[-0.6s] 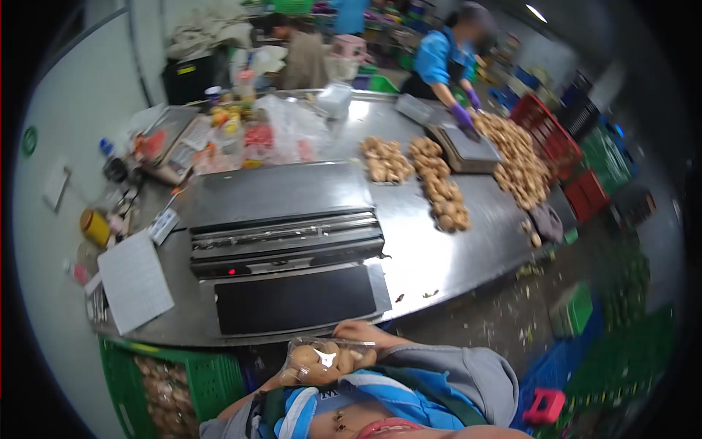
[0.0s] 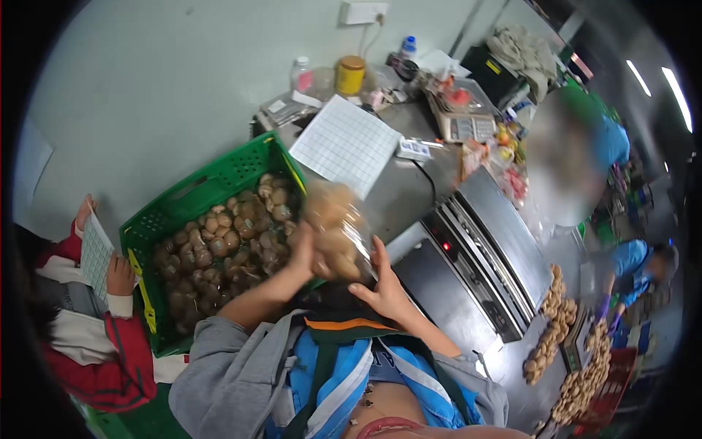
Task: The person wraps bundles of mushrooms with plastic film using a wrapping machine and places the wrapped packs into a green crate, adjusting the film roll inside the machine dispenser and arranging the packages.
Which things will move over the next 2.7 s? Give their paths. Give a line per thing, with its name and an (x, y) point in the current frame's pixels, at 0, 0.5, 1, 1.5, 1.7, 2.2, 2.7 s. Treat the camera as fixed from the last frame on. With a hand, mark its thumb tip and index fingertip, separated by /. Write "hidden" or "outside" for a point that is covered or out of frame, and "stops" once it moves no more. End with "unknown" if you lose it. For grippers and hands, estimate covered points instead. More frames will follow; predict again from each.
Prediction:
plastic-wrapped mushroom pack: (337, 233) (270, 182) hidden hidden hidden hidden hidden
unwrapped tray of mushrooms: (536, 367) (536, 367) (536, 367) (539, 364) (530, 360) (569, 337) (513, 233)
left hand: (303, 225)/(319, 218) (267, 180)/(262, 183) (456, 272)/(461, 273) (518, 372)/(525, 366) (525, 363)/(530, 343) (556, 347)/(571, 316) (506, 231)/(511, 206)
right hand: (355, 285)/(382, 241) (384, 268)/(393, 254) (540, 350)/(541, 346) (546, 368)/(546, 369) (537, 365)/(540, 366) (569, 340)/(577, 339) (523, 248)/(532, 245)

